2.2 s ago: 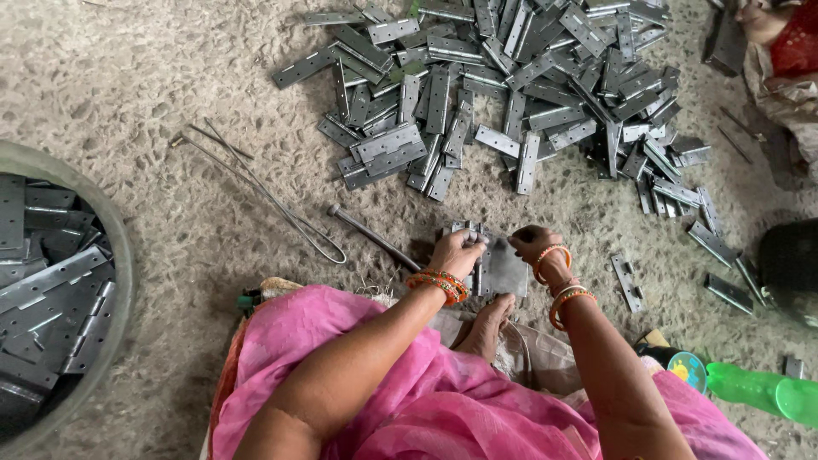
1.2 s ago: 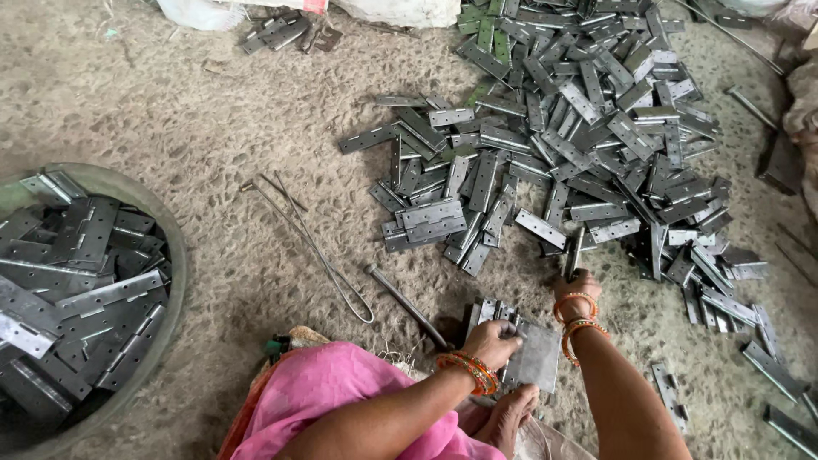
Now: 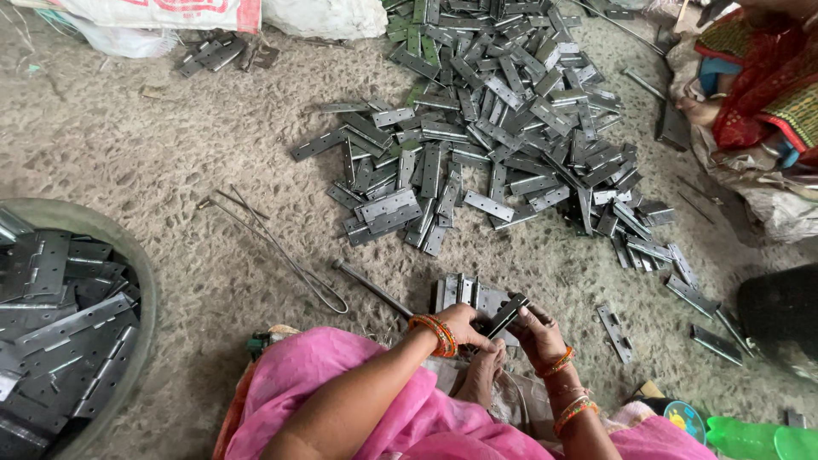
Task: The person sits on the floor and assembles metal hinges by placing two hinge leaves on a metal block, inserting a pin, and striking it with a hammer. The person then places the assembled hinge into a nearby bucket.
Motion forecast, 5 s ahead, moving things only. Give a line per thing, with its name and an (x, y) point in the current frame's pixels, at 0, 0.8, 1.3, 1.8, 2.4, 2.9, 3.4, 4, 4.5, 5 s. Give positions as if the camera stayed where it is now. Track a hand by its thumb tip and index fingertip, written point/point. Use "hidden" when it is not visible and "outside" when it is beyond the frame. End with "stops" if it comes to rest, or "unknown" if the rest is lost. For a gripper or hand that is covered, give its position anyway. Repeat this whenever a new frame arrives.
steel hinge: (506, 316) (482, 315) (473, 301) stops
steel hinge: (435, 238) (435, 238) (435, 238) (435, 238) (444, 241) (448, 237) (446, 263) (496, 324) (484, 341) (477, 349)
left hand: (494, 348)/(490, 330) (452, 306)/(445, 299) (472, 350)/(471, 328) (464, 268)/(466, 263) (440, 247)/(443, 241) (446, 252)/(450, 246) (440, 244)/(442, 238) (478, 357)/(480, 323) (467, 380)/(473, 358) (465, 388)/(477, 364)
right hand: (525, 310)/(514, 297) (503, 306)/(500, 295) (488, 307)/(490, 296) (492, 305)/(500, 293) (438, 238)/(433, 244) (459, 226)/(447, 242) (455, 261)/(455, 255) (525, 315)/(509, 306) (504, 336)/(495, 318) (495, 339)/(487, 325)

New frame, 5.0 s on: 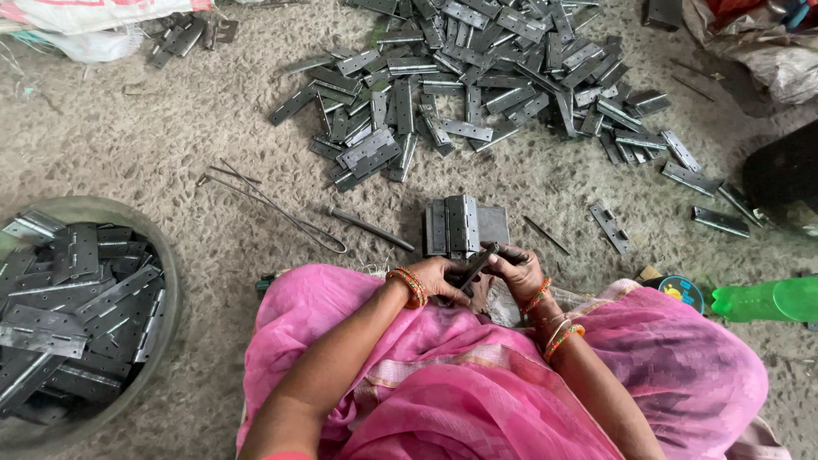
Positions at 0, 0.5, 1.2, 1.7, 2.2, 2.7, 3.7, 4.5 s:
steel hinge: (473, 267) (462, 256) (423, 223) (469, 236) (467, 250) (421, 222) (416, 240) (444, 231)
stack of steel hinges: (452, 226) (452, 226) (452, 226) (452, 226) (452, 226) (452, 226) (452, 226) (468, 231)
left hand: (468, 305)/(479, 283) (464, 269)/(464, 270) (423, 228)/(410, 208) (455, 259)/(451, 241) (456, 254)/(451, 241) (413, 226)/(411, 222) (415, 236)/(405, 229) (449, 230)/(418, 218)
right hand: (493, 257)/(485, 246) (497, 248)/(486, 248) (503, 242)/(493, 241) (485, 247)/(477, 243) (479, 250)/(471, 244) (497, 244)/(492, 243) (458, 262)/(460, 266) (496, 236)/(506, 238)

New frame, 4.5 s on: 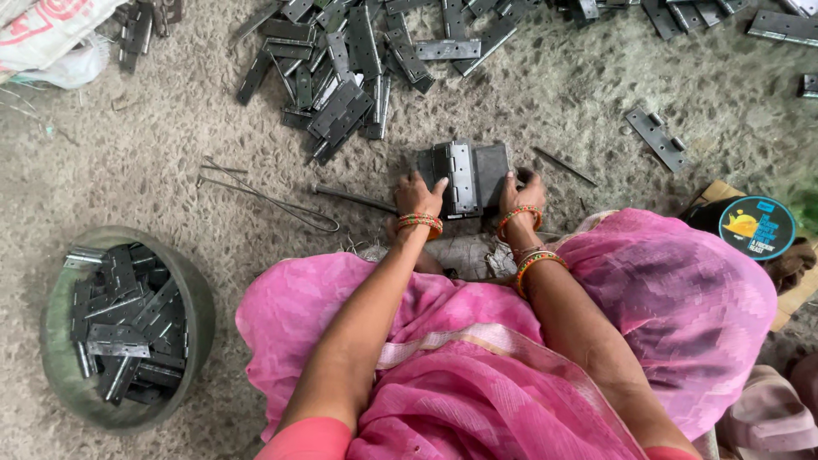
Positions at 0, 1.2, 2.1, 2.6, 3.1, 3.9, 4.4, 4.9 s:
bolt-shaped metal hammer: (355, 198) (355, 198) (355, 198) (355, 198) (359, 201) (367, 139) (439, 154) (426, 142)
stack of steel hinges: (460, 179) (487, 191) (475, 177) stops
left hand: (452, 173)/(417, 166) (491, 205)/(456, 177) (464, 188)/(450, 154) (441, 178)/(438, 151) (390, 194)/(370, 209) (372, 167)/(380, 166) (427, 195)/(418, 178) (424, 202)/(415, 178)
right hand: (511, 167)/(525, 165) (482, 190)/(519, 183) (463, 189)/(475, 159) (472, 186)/(474, 166) (470, 190)/(474, 168) (463, 187)/(465, 161) stops

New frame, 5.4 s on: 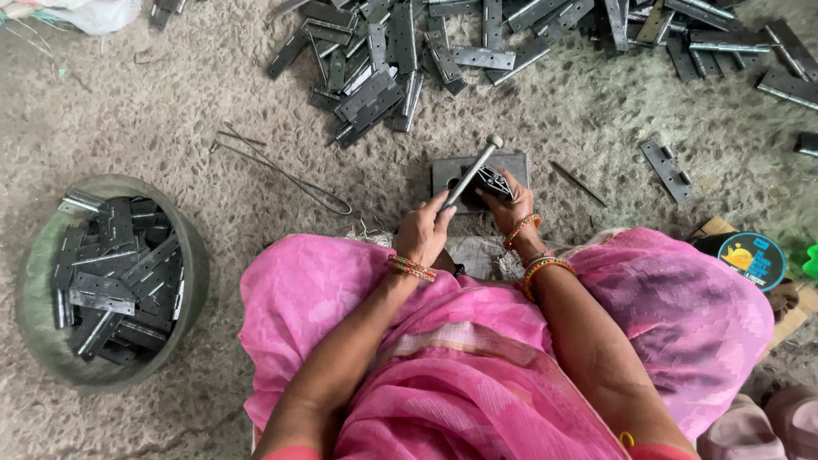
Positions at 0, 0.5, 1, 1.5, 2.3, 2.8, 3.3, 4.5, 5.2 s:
bolt-shaped metal hammer: (470, 175) (494, 193) (494, 175) (375, 163) (391, 172) stops
stack of steel hinges: (491, 184) (492, 183) (492, 185) (490, 183) (495, 180) (494, 190) (458, 214) hidden (100, 293)
left hand: (454, 206)/(446, 187) (469, 221)/(468, 198) (468, 214)/(464, 190) (384, 178)/(382, 178) (495, 187)/(481, 153) (495, 211)/(465, 189) (455, 232)/(446, 207) (263, 190)/(260, 185) (419, 146)/(408, 143)
right hand: (479, 193)/(485, 170) (480, 190)/(486, 169) (484, 193)/(487, 176) (481, 191)/(487, 168) (491, 191)/(494, 185) (496, 193)/(498, 199) (470, 214)/(475, 220) (600, 153)/(592, 145) (562, 148)/(555, 141)

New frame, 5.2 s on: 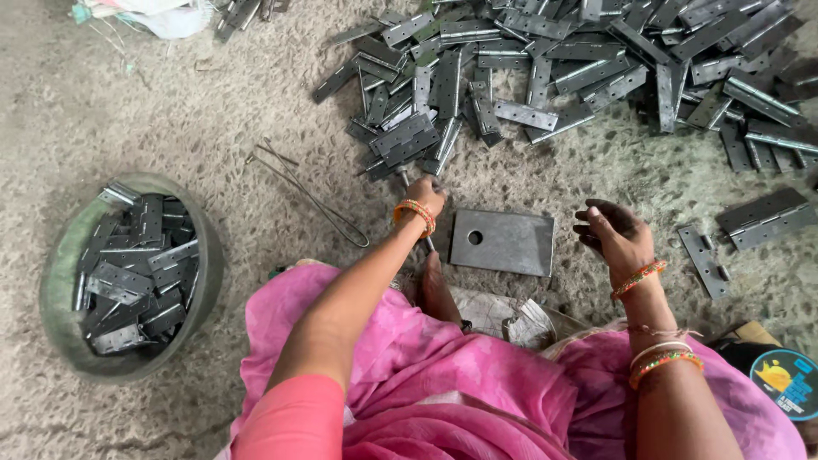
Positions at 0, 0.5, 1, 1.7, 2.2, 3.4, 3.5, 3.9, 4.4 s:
steel hinge: (441, 147) (446, 146) (447, 153) (538, 249) (531, 254) (516, 248) stops
steel hinge: hidden hidden (468, 144) (468, 144) (468, 144) (468, 139) (467, 138) (456, 137) (464, 162)
left hand: (449, 185)/(439, 181) (444, 175)/(424, 157) (447, 170)/(447, 171) (525, 279)/(513, 261) (513, 249)/(522, 255) (487, 151)/(454, 139) (490, 152)/(453, 138) (464, 162)/(442, 147) (470, 191)/(468, 179)
right hand: (595, 213)/(588, 204) (566, 221)/(561, 213) (551, 228)/(546, 219) (544, 242)/(558, 231) (544, 249)/(547, 219) (549, 241)/(551, 219) stops

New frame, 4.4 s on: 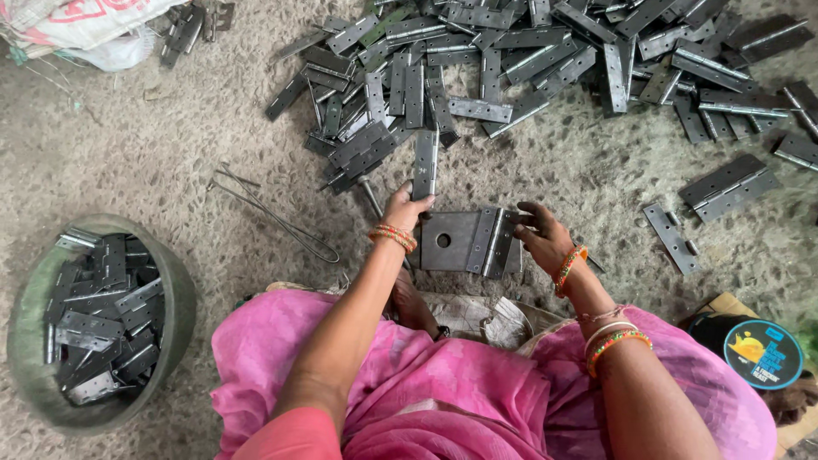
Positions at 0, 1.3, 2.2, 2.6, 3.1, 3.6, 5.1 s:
steel hinge: (424, 165) (505, 227) (497, 239) (490, 241) stops
steel hinge: (363, 148) (363, 148) (363, 148) (363, 148) (369, 144) (365, 141) (497, 245)
left hand: (437, 192)/(434, 180) (492, 247)/(482, 241) (481, 257)/(471, 246) (470, 239)/(459, 219) (388, 164)/(360, 132) (383, 153)/(364, 129) (406, 179)/(394, 157)

